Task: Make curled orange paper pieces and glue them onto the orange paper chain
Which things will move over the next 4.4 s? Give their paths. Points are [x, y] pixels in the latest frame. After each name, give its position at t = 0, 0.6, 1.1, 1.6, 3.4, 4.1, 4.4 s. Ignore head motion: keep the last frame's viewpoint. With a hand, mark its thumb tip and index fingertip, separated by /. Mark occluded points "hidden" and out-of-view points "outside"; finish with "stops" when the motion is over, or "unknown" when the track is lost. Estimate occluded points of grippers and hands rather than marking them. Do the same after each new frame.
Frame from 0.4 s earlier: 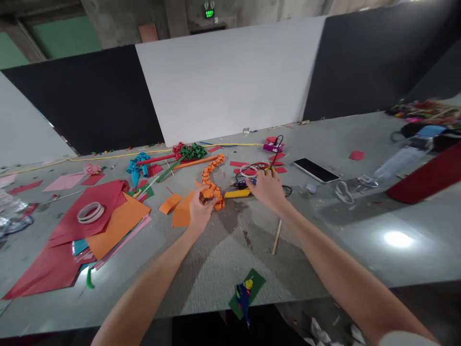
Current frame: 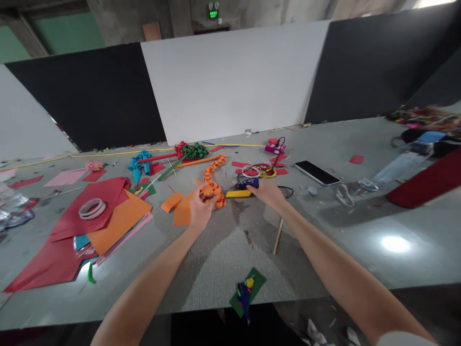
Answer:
blue hot glue gun: [249, 183] [248, 171] [240, 175] [241, 171] hidden [220, 185] [220, 185]
right hand: [248, 186]/[257, 187] [244, 177]/[250, 176] [235, 183]/[242, 178] [237, 182]/[240, 179] [145, 195]/[141, 193] [140, 182]/[130, 179] [206, 191]/[201, 190]

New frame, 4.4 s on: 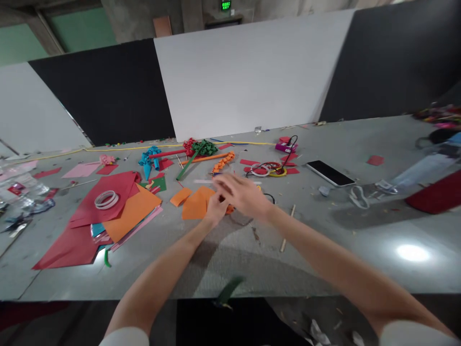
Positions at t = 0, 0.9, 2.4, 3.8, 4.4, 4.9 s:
blue hot glue gun: [229, 182] [228, 184] [230, 184] [225, 181] [242, 187] [258, 178]
long translucent glue stick: [205, 182] [270, 188] [273, 189] [262, 180] [271, 186] [294, 174]
right hand: [217, 187]/[211, 185] [257, 186]/[250, 185] [256, 188]/[249, 186] [240, 195]/[238, 190] [232, 194]/[235, 194] [250, 184]/[256, 192]

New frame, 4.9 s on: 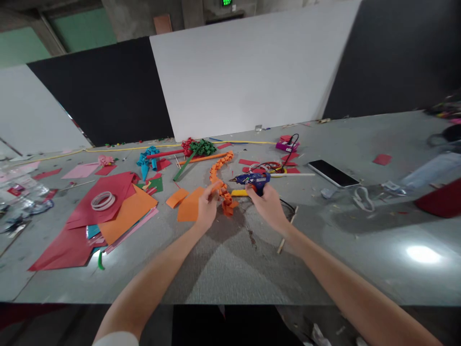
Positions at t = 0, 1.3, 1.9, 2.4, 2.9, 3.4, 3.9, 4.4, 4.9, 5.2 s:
long translucent glue stick: [292, 175] [291, 162] [290, 163] [288, 165] [290, 165] [289, 166] [289, 166] [290, 166] [300, 161] [295, 161]
orange paper strip: [218, 188] [212, 186] [210, 186] [205, 194] stops
left hand: [218, 189]/[220, 183] [213, 188]/[206, 179] [217, 190]/[204, 177] [200, 192]/[198, 182] [211, 213]/[212, 205] [219, 212]/[224, 207] [227, 219]/[230, 210] [231, 205]/[231, 208] [225, 195]/[226, 197] [225, 194]/[224, 197]

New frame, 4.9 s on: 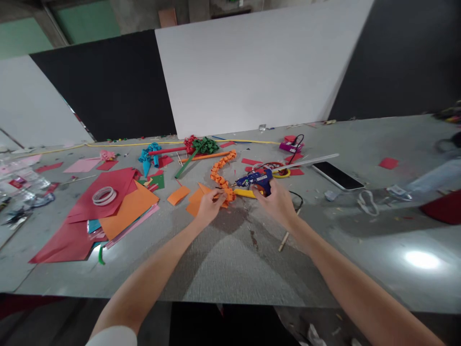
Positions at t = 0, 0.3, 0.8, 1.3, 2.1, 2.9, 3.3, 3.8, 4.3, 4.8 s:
blue hot glue gun: [257, 179] [254, 181] [252, 181] [253, 181] [257, 179] [256, 188] [256, 188] [264, 185] [277, 192] [277, 192]
long translucent glue stick: [306, 161] [301, 162] [302, 162] [303, 161] [309, 157] [279, 160] [279, 161] [294, 161] [287, 179] [287, 179]
left hand: [228, 193]/[228, 196] [227, 193]/[226, 196] [225, 195]/[226, 196] [225, 196]/[226, 197] [225, 197]/[229, 196] [223, 207]/[234, 202] [222, 206]/[234, 202] [225, 197]/[228, 196] [223, 191]/[224, 194] [224, 192]/[225, 196]
right hand: [252, 186]/[260, 185] [253, 189]/[258, 185] [254, 190]/[257, 184] [256, 191]/[258, 189] [260, 187]/[264, 187] [260, 195]/[261, 194] [261, 195]/[261, 194] [267, 191]/[270, 190] [238, 191]/[235, 190] [228, 191]/[226, 191]

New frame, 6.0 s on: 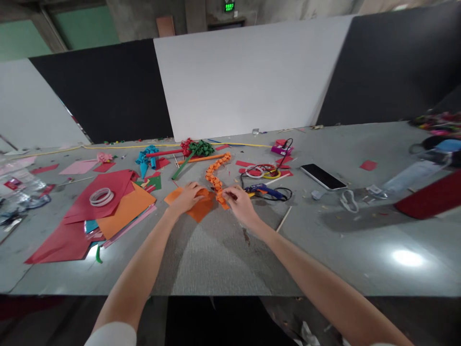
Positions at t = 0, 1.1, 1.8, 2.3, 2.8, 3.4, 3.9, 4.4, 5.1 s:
orange paper strip: [204, 193] [213, 192] [215, 194] [216, 195] [213, 199] stops
left hand: [204, 197]/[207, 191] [213, 197]/[218, 188] [212, 203]/[217, 191] [210, 203]/[214, 199] [208, 204]/[209, 206] [210, 204]/[208, 209] [208, 208]/[208, 210] [209, 209]/[208, 211] [214, 212]/[215, 206]
right hand: [223, 192]/[221, 196] [224, 194]/[223, 197] [223, 196]/[222, 199] [221, 201]/[219, 202] [219, 205]/[217, 207] [219, 200]/[217, 202] [217, 203]/[215, 204] [216, 206]/[213, 207] [218, 208]/[213, 208]

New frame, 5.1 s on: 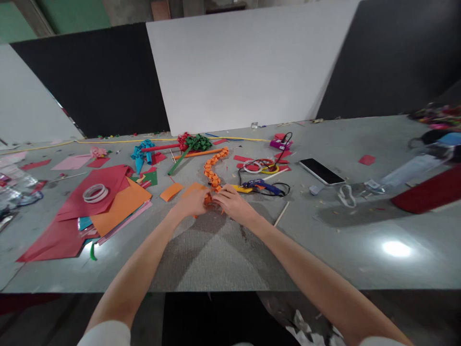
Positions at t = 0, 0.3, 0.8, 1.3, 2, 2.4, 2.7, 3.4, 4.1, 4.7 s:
orange paper strip: [207, 197] [206, 198] [207, 199] [207, 199] [207, 200] [207, 200] [207, 199] [207, 200] [206, 198] [215, 180]
left hand: [210, 208]/[212, 202] [202, 205]/[204, 208] [206, 203]/[204, 208] [208, 203]/[201, 208] [208, 204]/[202, 208] [207, 204]/[200, 206] [206, 203]/[200, 207] [209, 203]/[201, 207] [212, 196]/[211, 194] [217, 188]/[216, 192]
right hand: [214, 204]/[209, 204] [215, 203]/[211, 204] [213, 201]/[211, 203] [214, 200]/[212, 202] [214, 200]/[211, 202] [214, 201]/[212, 203] [214, 201]/[212, 203] [215, 200]/[214, 202] [214, 197]/[214, 200] [222, 188]/[221, 190]

